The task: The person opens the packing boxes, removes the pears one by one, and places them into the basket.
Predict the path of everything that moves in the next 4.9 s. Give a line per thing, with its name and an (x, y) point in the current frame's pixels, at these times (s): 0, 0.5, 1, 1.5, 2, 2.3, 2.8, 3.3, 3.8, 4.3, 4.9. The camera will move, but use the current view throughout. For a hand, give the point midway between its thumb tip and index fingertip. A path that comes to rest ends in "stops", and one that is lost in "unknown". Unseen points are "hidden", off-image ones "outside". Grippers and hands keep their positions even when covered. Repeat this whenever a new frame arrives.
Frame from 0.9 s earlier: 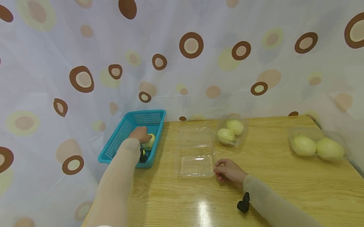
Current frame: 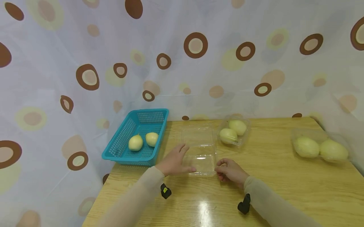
clear plastic clamshell box: (199, 156) (199, 156) (199, 156) (196, 155) (193, 152) (189, 149) (186, 146) (183, 143) (181, 140) stops
left hand: (196, 155) (192, 159) (191, 160) (190, 159) (185, 156) (183, 155) (181, 154) (180, 153) (179, 151) stops
right hand: (219, 165) (219, 165) (219, 160) (214, 163) (209, 159) (204, 156) (200, 152) (196, 148) (194, 145) stops

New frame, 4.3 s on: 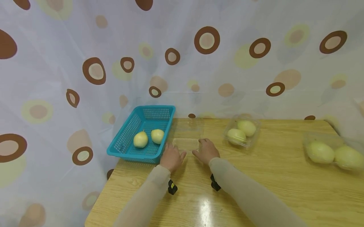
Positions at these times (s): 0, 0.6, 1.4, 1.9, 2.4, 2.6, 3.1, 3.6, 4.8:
clear plastic clamshell box with pears: (242, 132) (242, 132) (242, 132) (242, 132) (242, 133) (243, 133) (243, 133) (242, 133) (240, 142)
pale yellow pear: (237, 136) (237, 136) (237, 136) (237, 136) (237, 137) (237, 137) (237, 137) (237, 137) (236, 148)
left hand: (185, 149) (185, 148) (203, 138) (226, 137) (235, 136) (238, 137) (239, 138) (238, 139) (236, 151)
right hand: (199, 145) (199, 143) (226, 143) (256, 136) (257, 131) (254, 129) (253, 130) (251, 132) (251, 142)

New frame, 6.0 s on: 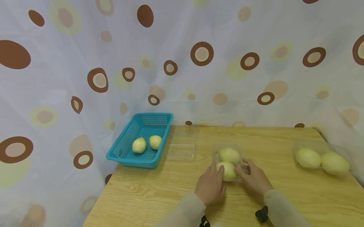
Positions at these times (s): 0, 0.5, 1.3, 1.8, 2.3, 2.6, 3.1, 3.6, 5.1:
left hand: (226, 173) (225, 176) (225, 170) (227, 169) (227, 168) (228, 167) (227, 163) (227, 163) (230, 168)
right hand: (241, 161) (240, 162) (239, 156) (240, 157) (241, 161) (240, 166) (238, 171) (235, 150) (237, 155)

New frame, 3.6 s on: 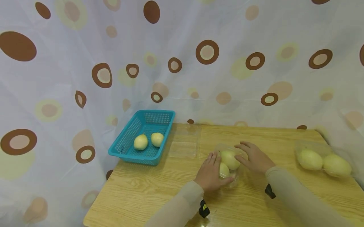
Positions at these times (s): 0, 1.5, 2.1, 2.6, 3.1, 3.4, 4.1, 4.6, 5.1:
clear plastic clamshell box with pears: (228, 164) (230, 166) (230, 165) (227, 161) (224, 157) stops
pale yellow pear: (224, 170) (226, 171) (224, 166) (220, 156) (216, 152) stops
left hand: (229, 163) (231, 168) (227, 165) (224, 160) (220, 156) (215, 160) (228, 169) stops
right hand: (237, 151) (239, 156) (242, 158) (239, 160) (235, 157) (239, 159) (240, 170) stops

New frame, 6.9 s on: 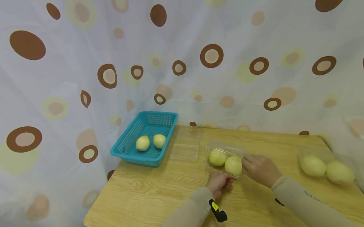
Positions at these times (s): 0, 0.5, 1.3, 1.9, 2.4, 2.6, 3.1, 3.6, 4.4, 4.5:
left hand: (234, 175) (234, 174) (234, 174) (235, 174) (235, 174) (235, 173) (231, 170) (225, 153) stops
right hand: (247, 162) (247, 154) (249, 143) (248, 145) (247, 151) (247, 155) (246, 157) (246, 160) stops

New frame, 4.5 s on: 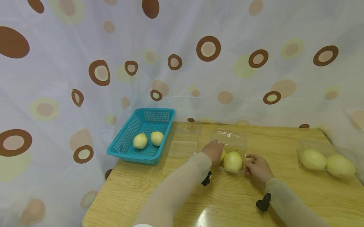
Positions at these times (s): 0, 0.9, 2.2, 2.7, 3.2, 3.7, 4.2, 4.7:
pale yellow pear: (222, 154) (221, 153) (198, 136) (172, 129) (160, 133) (160, 136) (157, 141) (154, 145)
left hand: (223, 151) (223, 152) (202, 135) (177, 128) (165, 131) (165, 137) stops

